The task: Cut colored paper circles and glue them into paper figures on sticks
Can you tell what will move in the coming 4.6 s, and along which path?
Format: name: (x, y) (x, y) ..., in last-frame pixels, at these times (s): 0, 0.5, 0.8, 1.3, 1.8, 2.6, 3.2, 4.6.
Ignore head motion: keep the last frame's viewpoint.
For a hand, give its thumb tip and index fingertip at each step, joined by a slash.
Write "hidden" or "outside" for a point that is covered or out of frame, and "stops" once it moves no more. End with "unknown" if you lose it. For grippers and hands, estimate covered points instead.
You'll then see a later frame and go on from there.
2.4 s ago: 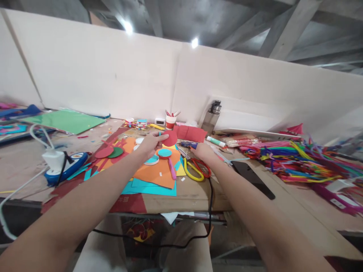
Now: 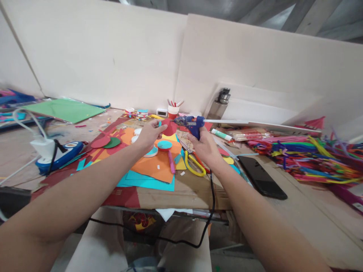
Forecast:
red paper circle: (169, 127) (169, 128) (168, 127) (168, 126) (172, 129) (176, 137) (179, 140) (180, 142)
short turquoise paper strip: (160, 123) (159, 124) (159, 123) (159, 123) (163, 126) (181, 129) (187, 135) (187, 134)
left hand: (170, 125)/(165, 126) (170, 126)/(165, 127) (169, 125)/(165, 126) (168, 125)/(165, 126) (173, 128)/(168, 129) (175, 136)/(177, 135) (182, 139)/(181, 137) (183, 140)/(181, 137)

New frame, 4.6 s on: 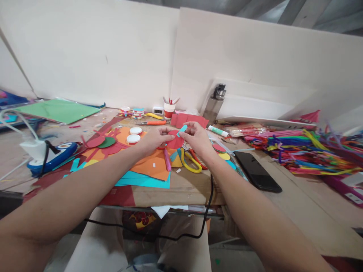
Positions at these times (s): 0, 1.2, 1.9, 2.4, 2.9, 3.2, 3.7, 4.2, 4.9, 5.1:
red paper circle: (175, 139) (176, 139) (173, 134) (174, 134) (171, 137) (172, 137) (179, 132) (177, 135) (178, 132) (179, 131)
short turquoise paper strip: (182, 131) (183, 130) (178, 121) (180, 120) (174, 123) (175, 122) (185, 118) (181, 121) (184, 118) (185, 118)
turquoise disc with white rim: (145, 149) (145, 149) (145, 149) (145, 149) (145, 149) (145, 149) (145, 149) (143, 149) (156, 131) (157, 128)
left hand: (177, 137)/(176, 134) (178, 139)/(179, 135) (175, 132)/(177, 131) (170, 122)/(173, 131) (175, 132)/(175, 132) (176, 132)/(176, 131) (150, 118)/(148, 123) (147, 143)/(146, 142) (153, 126)/(152, 125) (155, 123)/(152, 121)
right hand: (179, 133)/(184, 126) (179, 134)/(184, 125) (179, 131)/(179, 125) (178, 131)/(183, 134) (174, 134)/(178, 136) (176, 133)/(180, 136) (184, 129)/(188, 132) (180, 131)/(185, 134) (182, 129)/(187, 132) (184, 129)/(187, 132)

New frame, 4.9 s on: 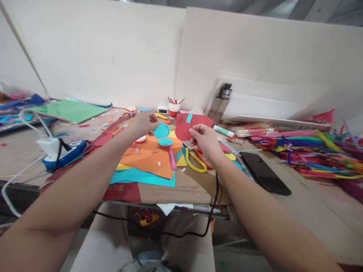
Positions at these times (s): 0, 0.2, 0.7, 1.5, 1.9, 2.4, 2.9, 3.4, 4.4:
red paper circle: (183, 131) (184, 130) (180, 132) (181, 133) (180, 133) (180, 134) (180, 134) (180, 133) (181, 140)
short turquoise paper strip: (189, 118) (191, 117) (186, 118) (185, 119) (184, 120) (183, 121) (183, 122) (185, 119) (186, 126)
turquoise disc with white rim: (162, 131) (163, 127) (168, 131) (176, 132) (178, 132) (178, 132) (178, 133) (178, 136) (177, 150)
left hand: (158, 126)/(157, 124) (161, 123)/(158, 120) (170, 127)/(165, 126) (179, 126)/(180, 131) (179, 127)/(178, 131) (181, 127)/(179, 132) (180, 129)/(180, 132) (178, 127)/(179, 130) (182, 140)/(176, 143)

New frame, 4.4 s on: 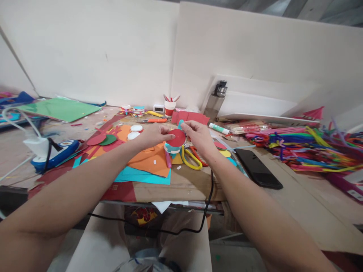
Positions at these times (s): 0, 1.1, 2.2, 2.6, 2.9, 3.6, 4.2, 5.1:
red paper circle: (176, 138) (177, 137) (175, 134) (182, 132) (179, 131) (178, 133) stops
turquoise disc with white rim: (172, 147) (172, 147) (172, 147) (172, 148) (172, 145) (175, 131) stops
left hand: (177, 137)/(171, 141) (178, 137)/(170, 141) (179, 134)/(175, 137) (172, 137)/(163, 144) (166, 140)/(164, 144) (175, 128)/(172, 127) (174, 125)/(176, 126) (177, 130)/(176, 127)
right hand: (182, 124)/(181, 129) (181, 125)/(183, 131) (181, 128)/(182, 131) (187, 129)/(189, 131) (183, 128)/(187, 129) (183, 129)/(186, 130) (184, 128)/(185, 129) (182, 128)/(181, 129)

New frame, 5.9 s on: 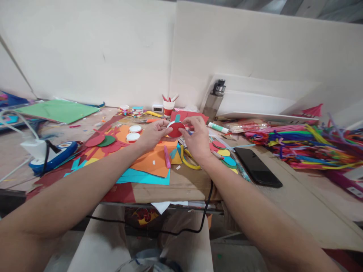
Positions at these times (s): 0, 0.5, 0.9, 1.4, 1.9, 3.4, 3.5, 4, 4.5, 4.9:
short turquoise paper strip: (178, 119) (179, 123) (175, 128) (176, 126) (178, 122) (179, 120) (179, 121) (177, 119) (177, 120) (174, 119)
left hand: (175, 128)/(174, 127) (175, 128)/(175, 127) (172, 124)/(177, 129) (168, 118)/(178, 126) (171, 122)/(180, 126) (176, 126)/(181, 129) (176, 128)/(181, 129) (177, 129)/(178, 128) (180, 133)/(180, 131) (180, 134)/(180, 133)
right hand: (182, 128)/(182, 124) (182, 128)/(183, 127) (177, 132)/(180, 132) (177, 131)/(180, 131) (179, 129)/(184, 128) (179, 127)/(181, 126) (179, 127)/(180, 126) (177, 130)/(178, 128) stops

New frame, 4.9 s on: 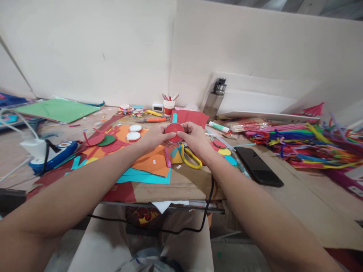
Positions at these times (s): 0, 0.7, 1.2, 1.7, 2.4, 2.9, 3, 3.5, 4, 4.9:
red paper circle: (175, 133) (164, 126) (163, 127) (164, 127) (166, 127) (167, 125) (166, 125) (165, 125) (164, 126) (167, 127)
short turquoise paper strip: (175, 118) (160, 114) (160, 115) (161, 114) (158, 116) (157, 116) (157, 116) (158, 115) (157, 117) (163, 114)
turquoise disc with white rim: (175, 132) (164, 126) (163, 127) (164, 127) (166, 127) (167, 125) (166, 125) (165, 125) (164, 126) (167, 127)
short turquoise paper strip: (174, 153) (174, 153) (174, 153) (173, 139) (177, 132) (174, 131) (173, 131) (172, 134) stops
left hand: (181, 133)/(181, 132) (166, 126)/(165, 126) (169, 126)/(164, 127) (169, 126)/(165, 127) (171, 127)/(167, 126) (174, 127)/(169, 125) (174, 128)/(168, 125) (172, 128)/(166, 125) (170, 128)/(165, 126) (173, 131)/(169, 128)
right hand: (177, 132)/(178, 129) (182, 138)/(180, 138) (176, 153)/(174, 156) (176, 141)/(175, 141) (179, 128)/(184, 130) (175, 134)/(180, 134) (176, 133)/(180, 133) (175, 132)/(178, 138) (176, 132)/(178, 139) (173, 137)/(177, 143)

